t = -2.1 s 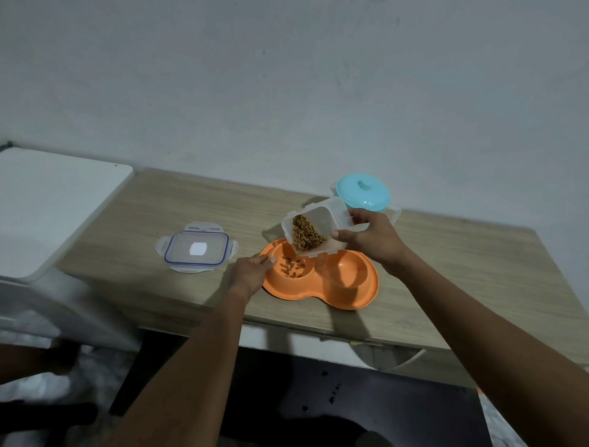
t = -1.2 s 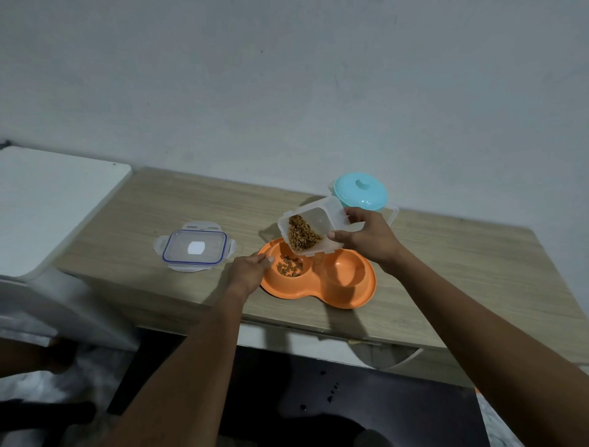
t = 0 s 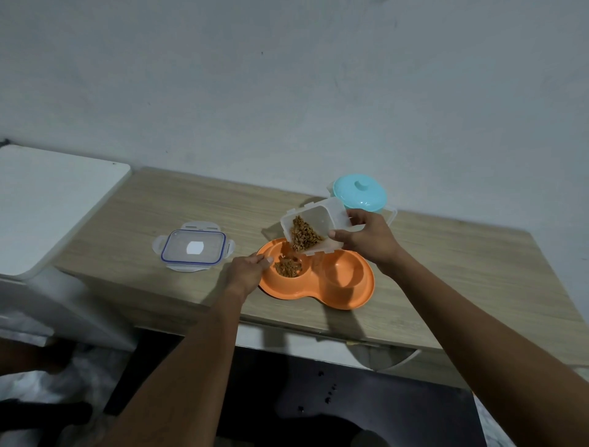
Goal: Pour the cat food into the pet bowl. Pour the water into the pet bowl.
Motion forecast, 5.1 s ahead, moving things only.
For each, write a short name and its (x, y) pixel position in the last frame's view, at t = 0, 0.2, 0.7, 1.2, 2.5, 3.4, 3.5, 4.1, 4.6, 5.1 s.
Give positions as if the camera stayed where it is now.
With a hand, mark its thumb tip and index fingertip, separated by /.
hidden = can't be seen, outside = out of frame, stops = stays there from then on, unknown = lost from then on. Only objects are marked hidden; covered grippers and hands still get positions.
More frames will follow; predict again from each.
clear plastic cat food box: (316, 227) (318, 228) (291, 213) stops
water pitcher with blue lid: (359, 203) (359, 203) (359, 203) (359, 203) (360, 212) (400, 253) (399, 259) (403, 270) stops
left hand: (272, 257)/(265, 255) (272, 257)/(265, 254) (271, 257)/(265, 254) (271, 257)/(264, 253) (269, 254)/(270, 257) (269, 258)/(262, 268) stops
right hand: (328, 234)/(337, 219) (331, 234)/(338, 223) (310, 217)/(311, 223) (306, 217)/(305, 221) (374, 195)/(379, 214) (414, 223)/(439, 254) (413, 228)/(427, 258) (402, 236)/(419, 261) (398, 235)/(417, 259) (399, 232)/(418, 257)

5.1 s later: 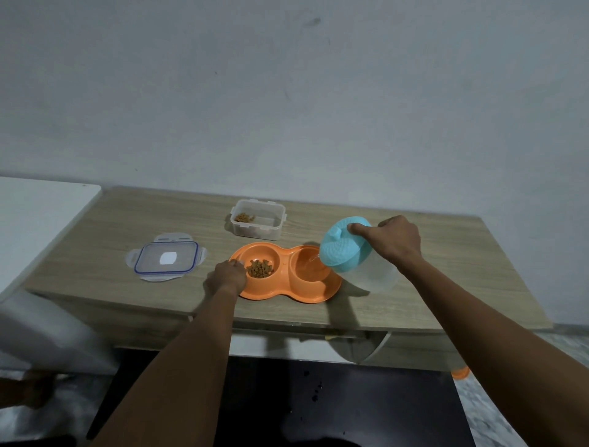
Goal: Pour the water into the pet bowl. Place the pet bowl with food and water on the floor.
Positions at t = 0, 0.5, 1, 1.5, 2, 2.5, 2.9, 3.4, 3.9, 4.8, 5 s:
orange double pet bowl: (285, 272) (286, 271) (286, 272) (285, 272) (285, 272) (285, 273) (285, 272) (297, 275) (421, 285) outside outside
water pitcher with blue lid: (358, 253) (360, 253) (361, 253) (361, 252) (330, 215) (308, 208) stops
left hand: (238, 260)/(236, 272) (239, 261)/(237, 274) (239, 261)/(236, 274) (238, 260)/(238, 273) (238, 261)/(240, 273) (239, 260)/(241, 269) (237, 259)/(241, 269) (249, 261)/(255, 269) (380, 266)/(377, 265) outside outside
right hand: (351, 223)/(372, 244) (352, 223)/(376, 244) (354, 221)/(377, 242) (362, 222)/(378, 243) (344, 191)/(357, 217) (323, 189)/(324, 205) (339, 232)/(338, 246) (344, 271)/(344, 268) (489, 292)/(483, 286) outside outside

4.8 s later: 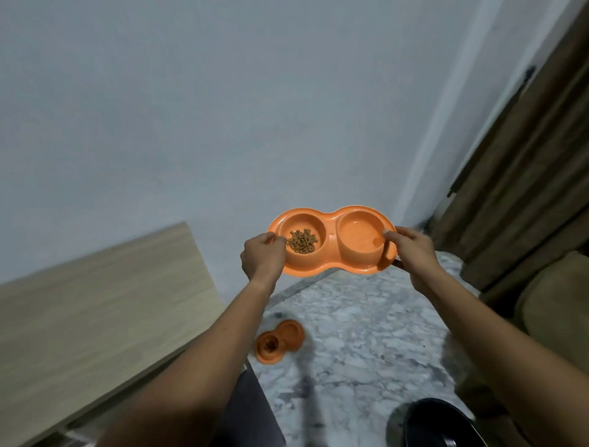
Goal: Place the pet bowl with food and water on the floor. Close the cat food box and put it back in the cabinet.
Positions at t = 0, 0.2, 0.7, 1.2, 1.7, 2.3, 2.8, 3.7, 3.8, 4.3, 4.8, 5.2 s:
orange double pet bowl: (332, 241) (354, 239) (358, 253) (334, 291) (325, 311) stops
left hand: (282, 234)/(273, 230) (312, 233)/(302, 229) (338, 248)/(327, 250) (319, 299)/(314, 298) (312, 318)/(308, 317) (314, 306)/(307, 307) (327, 249)/(320, 246) (272, 244)/(267, 233) (230, 261)/(229, 249) outside outside outside
right hand: (384, 231)/(387, 229) (400, 229)/(403, 228) (389, 243)/(387, 242) (351, 277)/(350, 273) (340, 301)/(339, 299) (337, 295)/(340, 291) (353, 246)/(354, 245) (324, 224)/(319, 218) (285, 231)/(281, 224) (6, 326)/(15, 312) outside outside

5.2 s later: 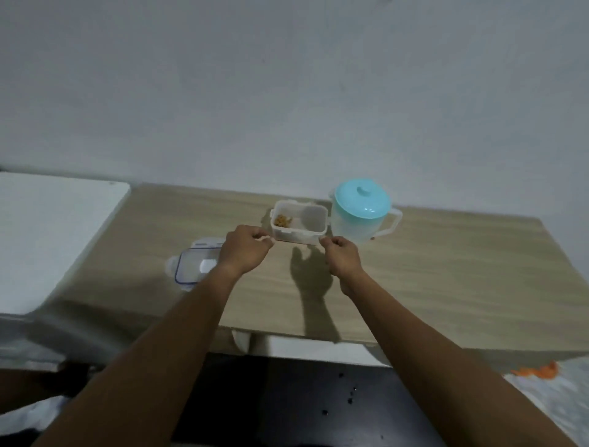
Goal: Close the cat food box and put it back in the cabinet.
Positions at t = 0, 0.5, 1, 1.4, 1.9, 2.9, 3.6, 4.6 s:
clear plastic cat food box: (299, 222) (298, 223) (280, 240) (275, 241) stops
clear lid with blue rim: (200, 265) (200, 265) (200, 265) (209, 264) (207, 236) (283, 237) (281, 242) (279, 242)
left hand: (273, 239)/(270, 236) (271, 221)/(270, 223) (254, 243)/(251, 241) (181, 260)/(174, 253) (170, 234)/(171, 229) (255, 233)/(249, 223) (251, 242)/(245, 240) (258, 262)/(266, 218)
right hand: (321, 237)/(319, 244) (316, 227)/(316, 233) (303, 247)/(305, 252) (245, 265)/(242, 270) (239, 243)/(231, 239) (314, 236)/(319, 230) (312, 246)/(309, 242) (282, 268)/(289, 222)

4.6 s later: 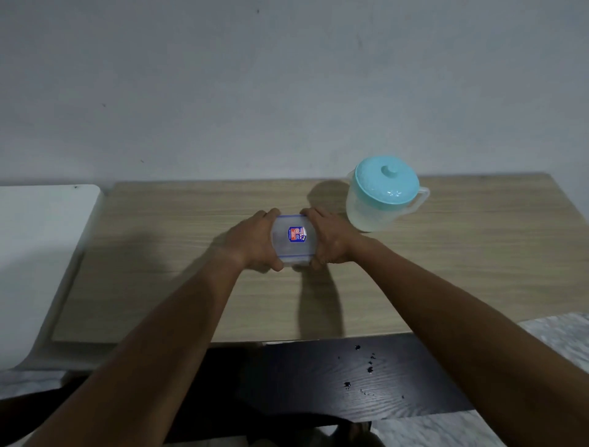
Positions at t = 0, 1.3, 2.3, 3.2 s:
clear plastic cat food box: (294, 242) (408, 375) (330, 388) (306, 325)
clear lid with blue rim: (294, 237) (395, 350) (326, 374) (303, 314)
left hand: (280, 267)/(278, 213) (394, 394)/(364, 361) (321, 400)/(308, 381) (299, 334)/(291, 348)
right hand: (306, 268)/(304, 213) (408, 379)/(408, 339) (341, 395)/(343, 372) (314, 326)/(324, 303)

